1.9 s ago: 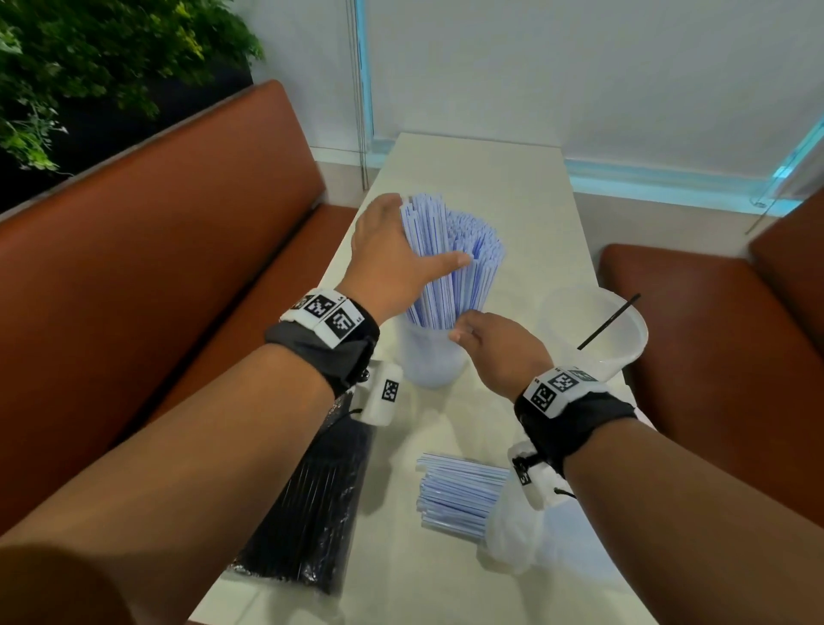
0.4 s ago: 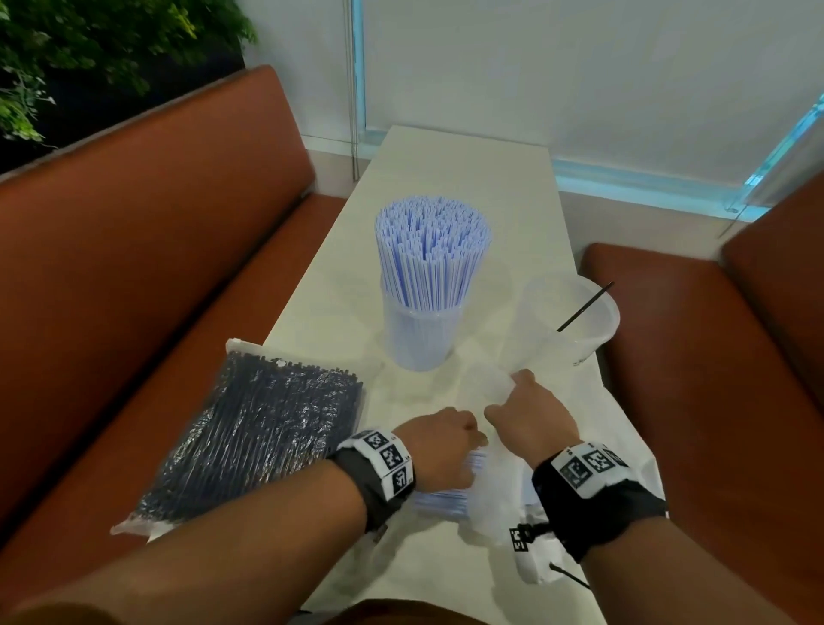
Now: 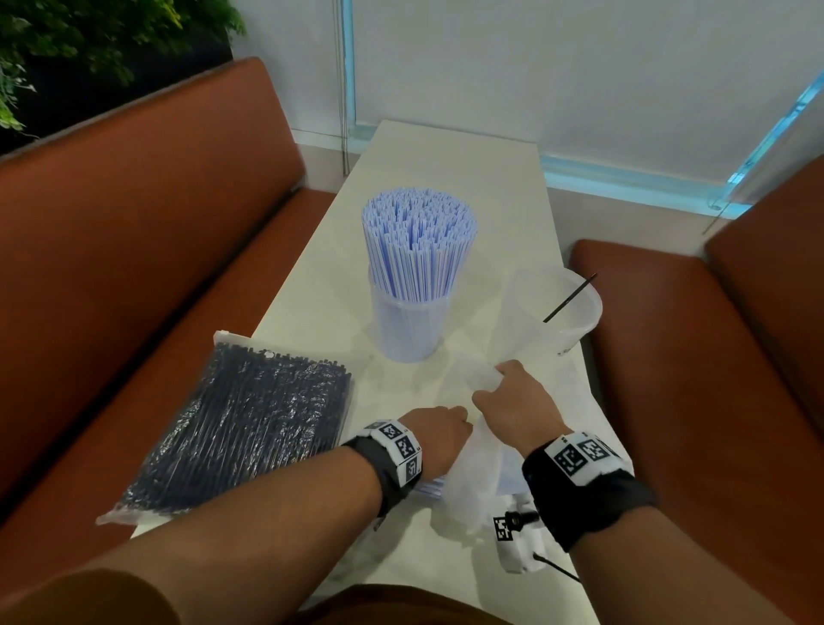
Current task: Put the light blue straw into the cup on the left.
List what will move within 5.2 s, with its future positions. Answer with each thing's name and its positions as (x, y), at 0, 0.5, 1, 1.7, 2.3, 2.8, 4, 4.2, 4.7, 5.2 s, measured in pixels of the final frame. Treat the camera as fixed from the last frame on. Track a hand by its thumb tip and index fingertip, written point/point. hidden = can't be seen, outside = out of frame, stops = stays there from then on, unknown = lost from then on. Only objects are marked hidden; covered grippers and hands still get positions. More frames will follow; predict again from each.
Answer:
bunch of light blue straws: hidden (399, 389) (396, 359) (406, 252) (408, 258) (406, 263) (401, 254) hidden hidden hidden
left hand: (460, 452)/(458, 441) (384, 383)/(388, 382) (376, 364)/(381, 354) (439, 234)/(438, 246) (437, 244)/(425, 230) (429, 235)/(415, 221) (424, 161)/(378, 119) (456, 242)/(443, 188) (445, 267)/(439, 209) (443, 412)/(450, 400)
right hand: (481, 394)/(496, 373) (489, 382)/(499, 357) (490, 310)/(461, 329) (505, 312)/(453, 332) (471, 306)/(446, 315) (405, 358)/(417, 368) (428, 300)/(433, 313) (428, 300)/(431, 310) (431, 300)/(429, 304) (465, 407)/(503, 379)

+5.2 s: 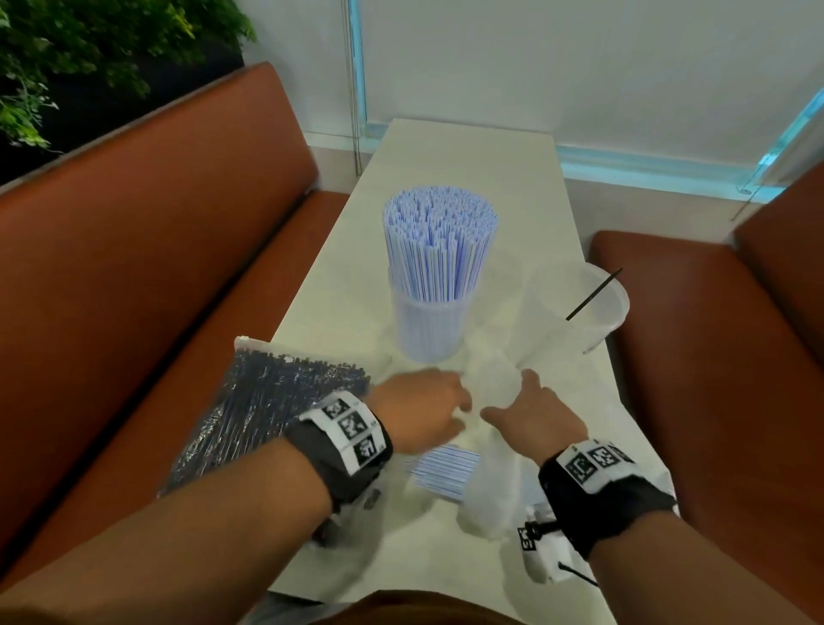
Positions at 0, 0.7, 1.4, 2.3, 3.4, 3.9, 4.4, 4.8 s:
bunch of light blue straws: (453, 473) (428, 413) (408, 367) (462, 256) (438, 259) (390, 181) (409, 199) (418, 210)
translucent white plastic bag: (515, 470) (537, 485) (520, 457) stops
left hand: (465, 415)/(471, 402) (485, 474)/(486, 461) (354, 362)/(357, 360) (482, 277)/(471, 278) (464, 215)/(454, 213) (398, 108)/(388, 123) (424, 129)/(409, 133) (443, 159)/(425, 167)
right hand: (487, 409)/(525, 380) (524, 401)/(521, 364) (508, 374)/(504, 362) (540, 302)/(488, 322) (439, 338)/(447, 347) (443, 302)/(448, 311) stops

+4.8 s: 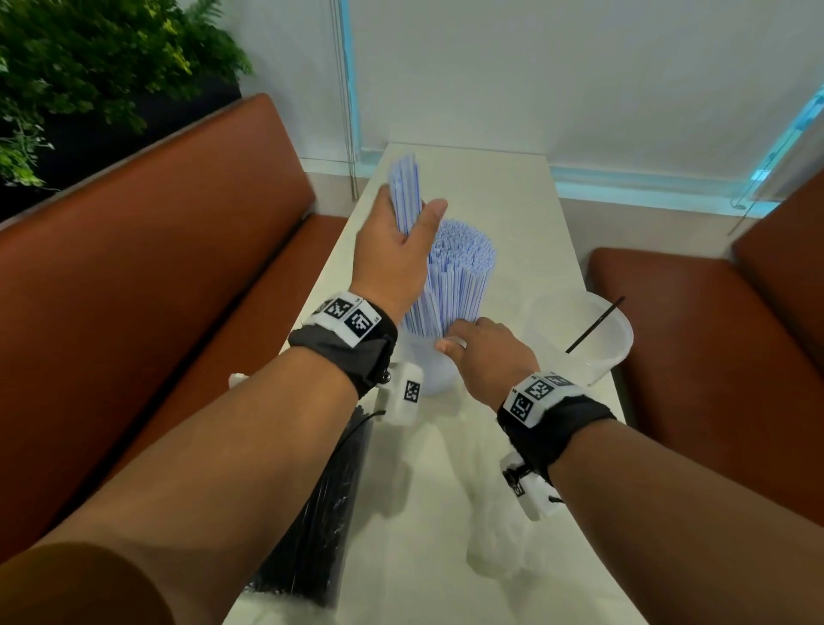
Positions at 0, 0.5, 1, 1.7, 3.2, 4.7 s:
bunch of light blue straws: (415, 247) (418, 291) hidden hidden hidden hidden
translucent white plastic bag: (521, 522) (521, 522) (521, 522) (521, 522) (529, 458) (490, 494)
left hand: (438, 200)/(420, 206) (461, 191)/(426, 148) (475, 291)/(449, 229) (546, 468)/(497, 436) (444, 441)/(430, 411) (371, 425)/(378, 413)
right hand: (443, 339)/(449, 344) (447, 344)/(448, 344) (445, 341)/(443, 335) (557, 455)/(607, 443) (612, 414)/(592, 417) (592, 441)/(580, 430)

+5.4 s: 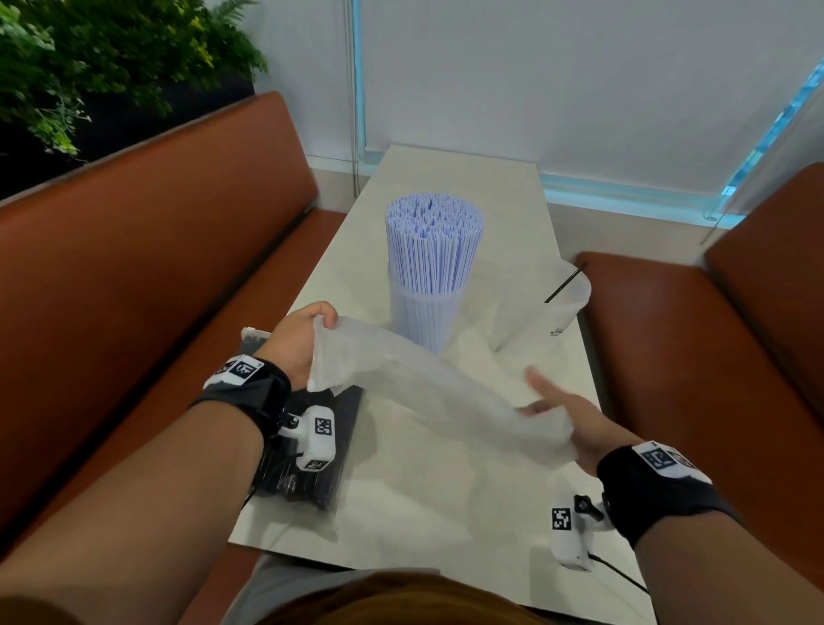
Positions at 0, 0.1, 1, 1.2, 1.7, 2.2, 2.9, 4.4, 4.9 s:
translucent white plastic bag: (438, 390) (432, 402) (476, 405) (473, 396) (479, 411) (497, 392) (479, 425) (490, 446) (453, 467)
left hand: (325, 342)/(332, 330) (341, 338)/(350, 327) (462, 381)/(467, 379) (443, 377)/(454, 354) (475, 389)/(483, 387) (492, 366)/(471, 364) (433, 398)/(442, 368) (486, 476)/(480, 418) (413, 384)/(413, 359)
right hand: (519, 370)/(505, 420) (480, 410)/(483, 394) (483, 386)/(478, 364) (490, 384)/(479, 363) (510, 374)/(496, 368) (511, 368)/(534, 367) (535, 434)/(525, 415) (493, 460)/(521, 416) (436, 369)/(434, 333)

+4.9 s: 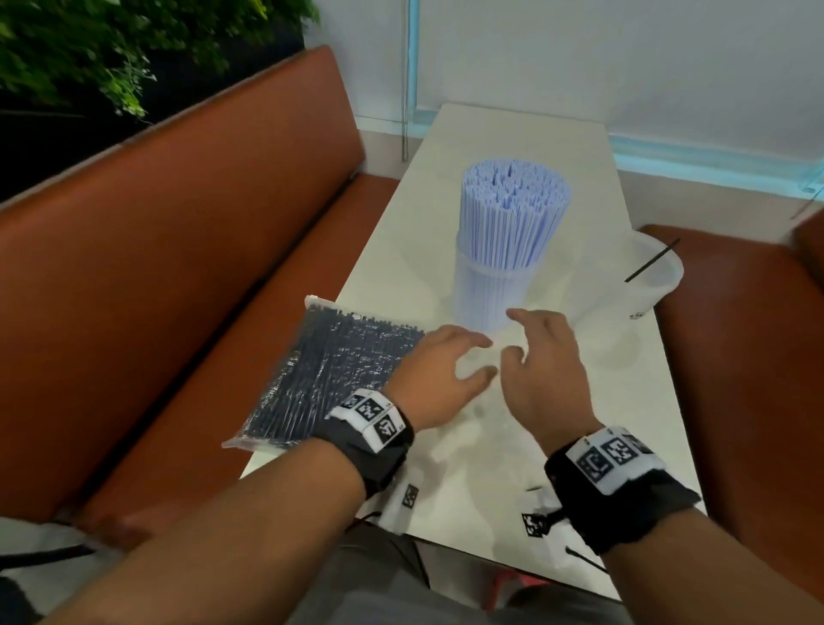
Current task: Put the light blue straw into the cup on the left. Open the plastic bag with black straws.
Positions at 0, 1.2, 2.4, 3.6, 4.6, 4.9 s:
plastic bag of black straws: (328, 376) (582, 300) (569, 352) (556, 360) (574, 388) (571, 390)
left hand: (488, 364)/(486, 337) (540, 234)/(468, 214) (484, 251)/(488, 230) (446, 241)/(464, 239) (528, 280)/(517, 294) (507, 313)/(509, 321)
right hand: (512, 350)/(510, 312) (677, 251)/(669, 232) (680, 255)/(669, 254) (684, 277)/(680, 290) (633, 299)/(624, 313) (622, 345)/(628, 351)

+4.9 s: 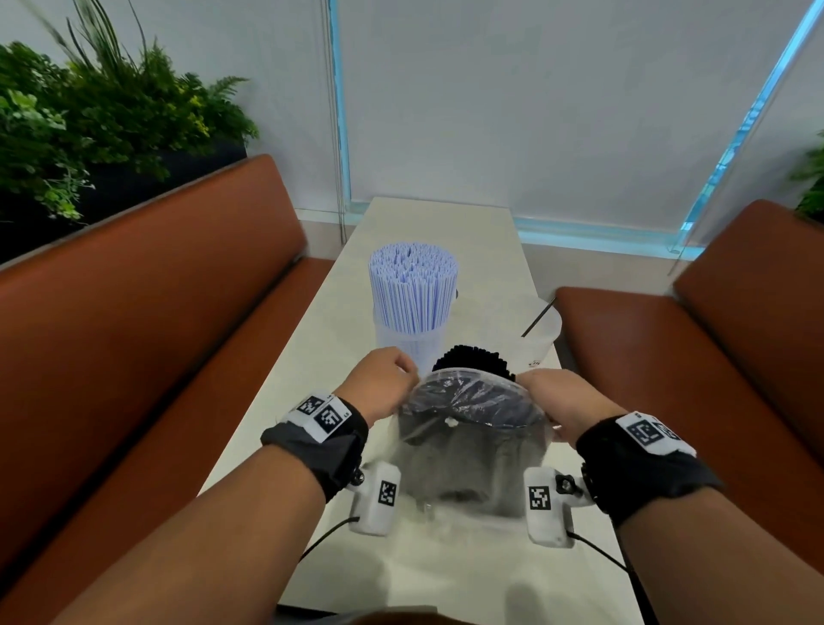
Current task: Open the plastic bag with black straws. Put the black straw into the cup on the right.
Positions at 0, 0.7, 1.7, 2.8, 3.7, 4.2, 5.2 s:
plastic bag of black straws: (471, 434) (457, 425) (460, 432) (462, 441) (487, 495) (477, 499) (473, 498)
left hand: (413, 371)/(415, 378) (429, 379)/(398, 369) (398, 397)/(417, 384) (438, 454)/(431, 442) (464, 467)/(456, 438) (457, 467)/(456, 434) (449, 429)/(455, 416)
right hand: (513, 389)/(517, 394) (499, 408)/(496, 371) (520, 420)/(521, 402) (487, 450)/(518, 447) (472, 445)/(480, 430) (480, 454)/(469, 447) (483, 423)/(464, 428)

